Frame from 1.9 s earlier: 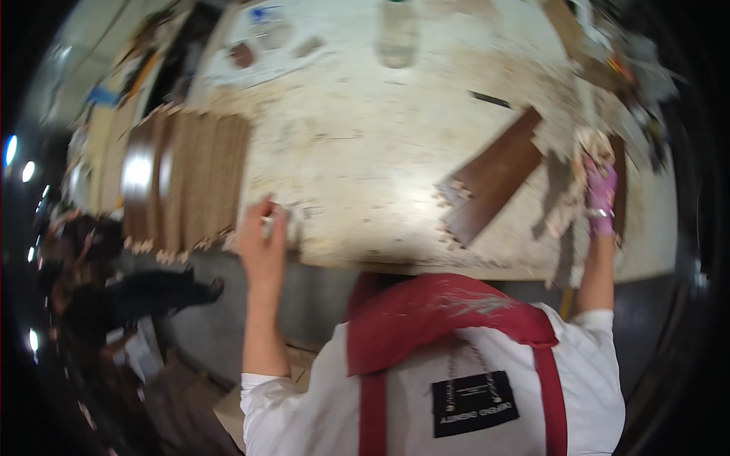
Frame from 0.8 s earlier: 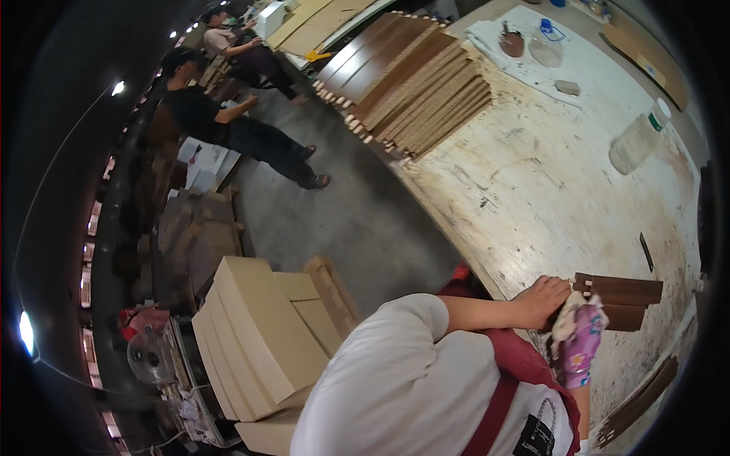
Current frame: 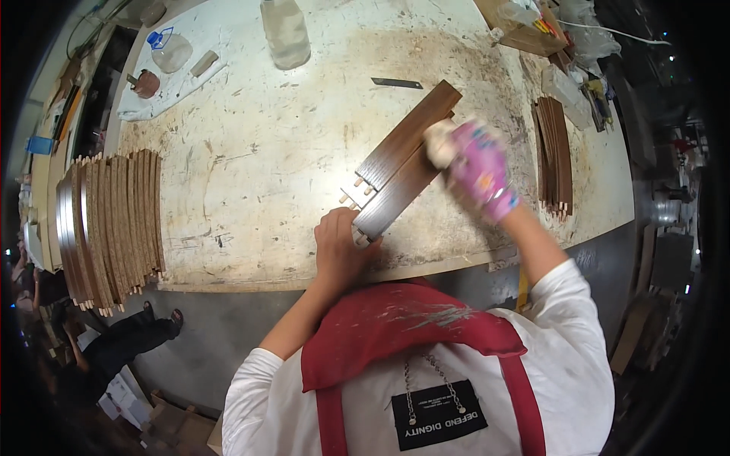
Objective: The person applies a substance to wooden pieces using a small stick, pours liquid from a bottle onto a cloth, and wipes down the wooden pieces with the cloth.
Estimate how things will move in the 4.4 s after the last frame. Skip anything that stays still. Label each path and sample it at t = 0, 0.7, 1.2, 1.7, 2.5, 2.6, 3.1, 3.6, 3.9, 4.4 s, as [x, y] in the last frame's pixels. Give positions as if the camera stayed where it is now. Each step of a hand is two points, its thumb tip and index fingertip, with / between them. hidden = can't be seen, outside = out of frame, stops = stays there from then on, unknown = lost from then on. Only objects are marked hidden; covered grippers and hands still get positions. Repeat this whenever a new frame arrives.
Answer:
stained cream wiping cloth: [443, 146] [487, 141] [380, 175] [425, 108] [442, 101] [492, 111] [517, 134] [509, 126] [516, 126] [486, 124]
brown wooden slat with dowels: [407, 133] [407, 133] [407, 133] [407, 133] [407, 133] [407, 133] [421, 133] [403, 110] [388, 119] [336, 131]
left hand: [373, 240]/[358, 214] [371, 245]/[354, 211] [375, 190]/[361, 164] [380, 189]/[367, 164] [401, 180]/[384, 138] [400, 176]/[383, 137] [411, 171]/[397, 115] [396, 130]/[384, 103] [394, 140]/[372, 103] [301, 160]/[356, 166]
right hand: [450, 158]/[452, 143] [488, 145]/[486, 134] [397, 169]/[391, 158] [425, 116]/[422, 111] [451, 104]/[449, 106] [481, 96]/[482, 96] [517, 125]/[517, 118] [514, 110]/[517, 103] [516, 111]/[518, 103] [490, 115]/[491, 102]

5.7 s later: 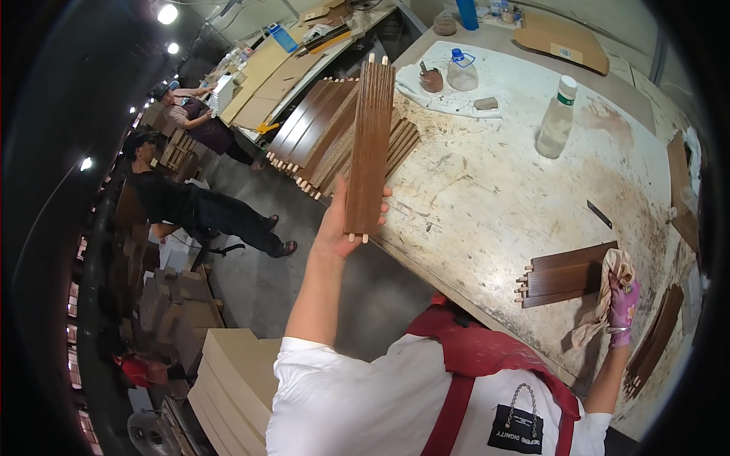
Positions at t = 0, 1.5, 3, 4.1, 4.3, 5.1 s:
stained cream wiping cloth: [607, 285] [591, 277] [331, 108] [443, 171] stops
brown wooden slat with dowels: [370, 148] [326, 114] [333, 144] [340, 107] [426, 161] [484, 195]
left hand: [340, 174]/[380, 177] [334, 149]/[318, 140] [337, 183]/[313, 156] [329, 145]/[323, 133] [379, 180]/[374, 160] [466, 160]/[470, 154]
right hand: [613, 276]/[620, 265] [596, 266]/[601, 254] [344, 122]/[342, 112] [462, 129]/[424, 143] [500, 144]/[488, 135] [520, 208]/[513, 202]

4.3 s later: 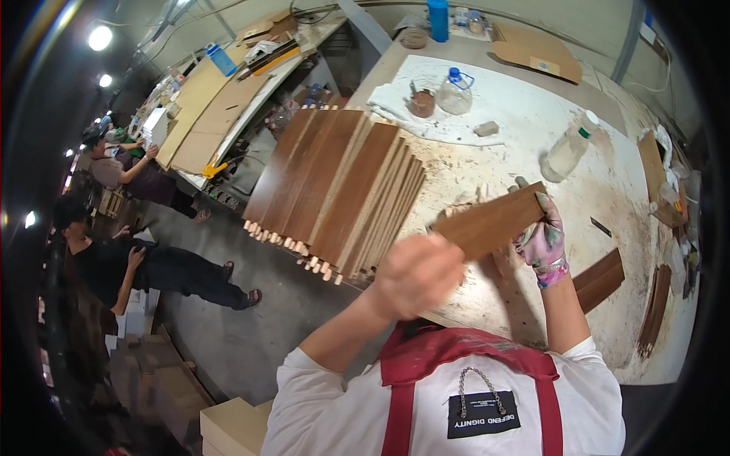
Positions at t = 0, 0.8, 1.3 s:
brown wooden slat with dowels: [485, 226] [521, 242] [535, 234]
left hand: [456, 267]/[457, 247] [502, 207]/[501, 198] [458, 126]/[455, 125]
right hand: [546, 193]/[526, 180] [559, 251]/[539, 239] [538, 233]/[523, 230]

